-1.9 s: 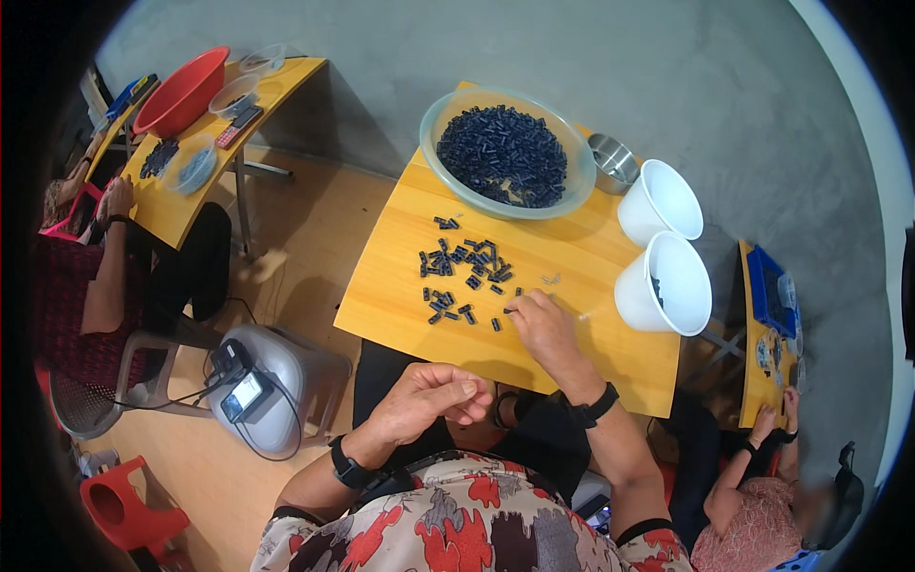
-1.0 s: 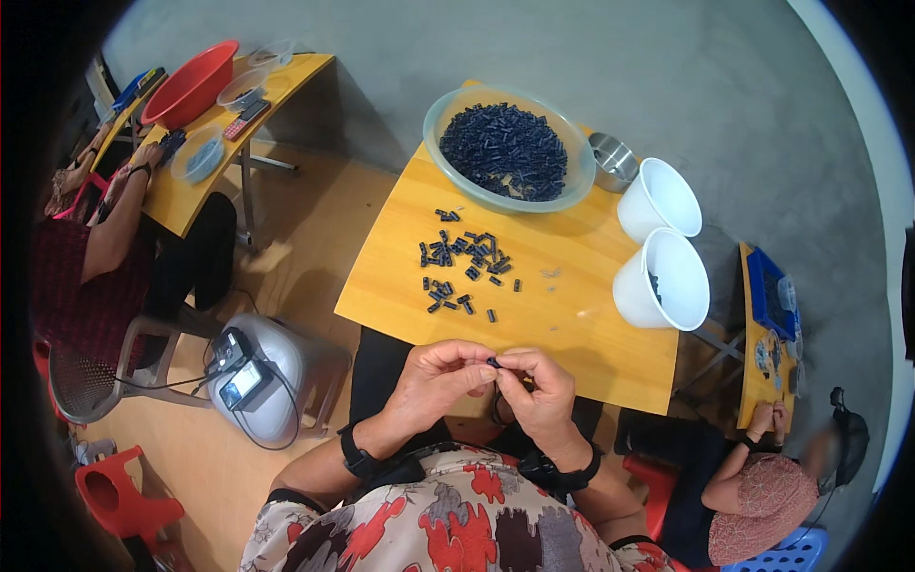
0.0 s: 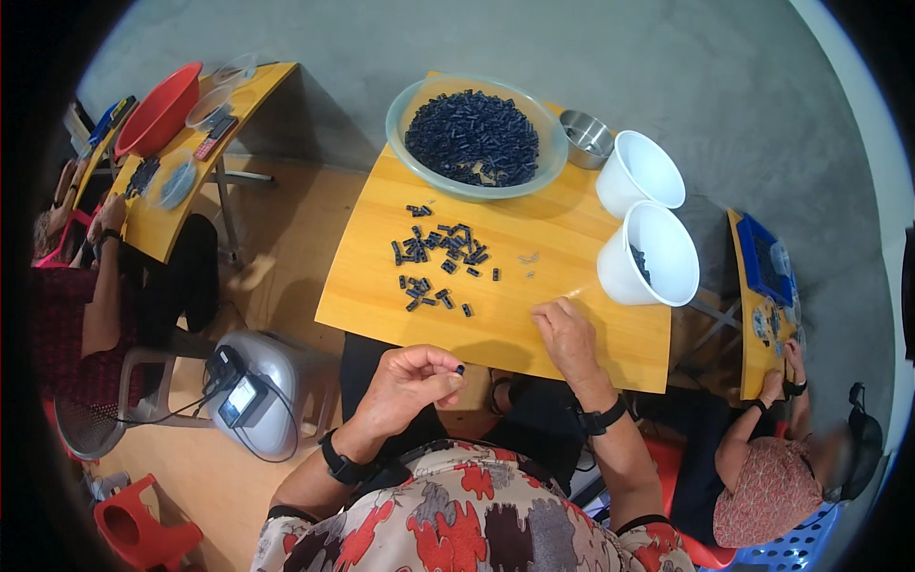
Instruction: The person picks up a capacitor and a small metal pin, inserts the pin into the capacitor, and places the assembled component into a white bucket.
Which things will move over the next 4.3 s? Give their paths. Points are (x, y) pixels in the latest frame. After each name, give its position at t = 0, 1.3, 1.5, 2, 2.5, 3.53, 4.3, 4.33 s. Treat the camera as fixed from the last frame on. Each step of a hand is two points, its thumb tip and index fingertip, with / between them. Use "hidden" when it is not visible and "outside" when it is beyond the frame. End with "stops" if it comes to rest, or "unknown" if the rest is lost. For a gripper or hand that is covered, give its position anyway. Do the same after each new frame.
small dark blue capacitor: (460, 370) (485, 386) (489, 385) (485, 382) (476, 376) stops
small metal pin: (573, 293) hidden hidden hidden (491, 376) stops
left hand: (455, 380)/(457, 373) (478, 397)/(484, 386) (480, 397)/(486, 386) (476, 392)/(482, 381) (471, 389)/(482, 369) (474, 388)/(469, 375) (459, 380)/(474, 371) (459, 380)/(475, 372)
right hand: (537, 321)/(539, 314) (496, 383)/(494, 378) (498, 382)/(498, 375) (501, 383)/(503, 378) (500, 381)/(499, 375) (501, 386)/(502, 379) (489, 383)/(496, 377) (487, 384)/(495, 378)

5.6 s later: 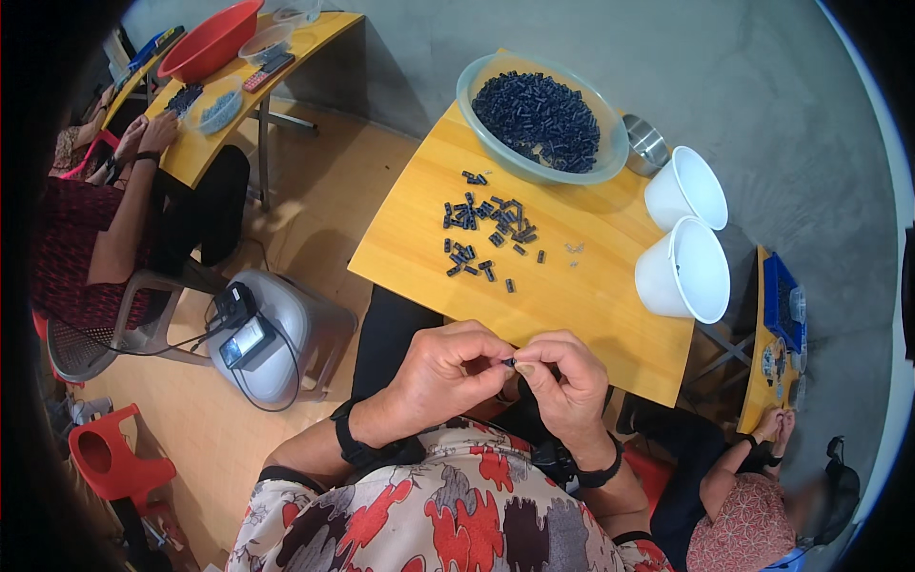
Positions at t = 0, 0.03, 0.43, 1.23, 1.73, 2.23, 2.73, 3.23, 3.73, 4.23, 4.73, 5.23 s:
small dark blue capacitor: (508, 362) (507, 362) (510, 366) (511, 359) (508, 363) (504, 365) (517, 362) (501, 359) (481, 350) (469, 340) (469, 333) (470, 330)
small metal pin: hidden hidden hidden (522, 362) (516, 366) (511, 367) (524, 362) (504, 356) (487, 350) (473, 340) (473, 335) (474, 332)
left hand: (503, 370)/(506, 361) (503, 370)/(506, 361) (504, 374)/(502, 363) (507, 368)/(511, 358) (509, 370)/(504, 363) (500, 372)/(498, 364) (513, 370)/(510, 361) (498, 363)/(497, 357) (479, 359)/(477, 351) (465, 350)/(460, 345) (466, 345)/(461, 340) (467, 343)/(463, 337)
right hand: (518, 364)/(523, 357) (518, 364)/(522, 358) (521, 365)/(523, 360) (529, 365)/(532, 358) (520, 367)/(524, 360) (517, 366)/(518, 359) (527, 365)/(532, 354) (515, 369)/(514, 362) (527, 304)/(529, 301) (529, 237)/(525, 226) (543, 232)/(541, 227) (531, 234)/(526, 227)

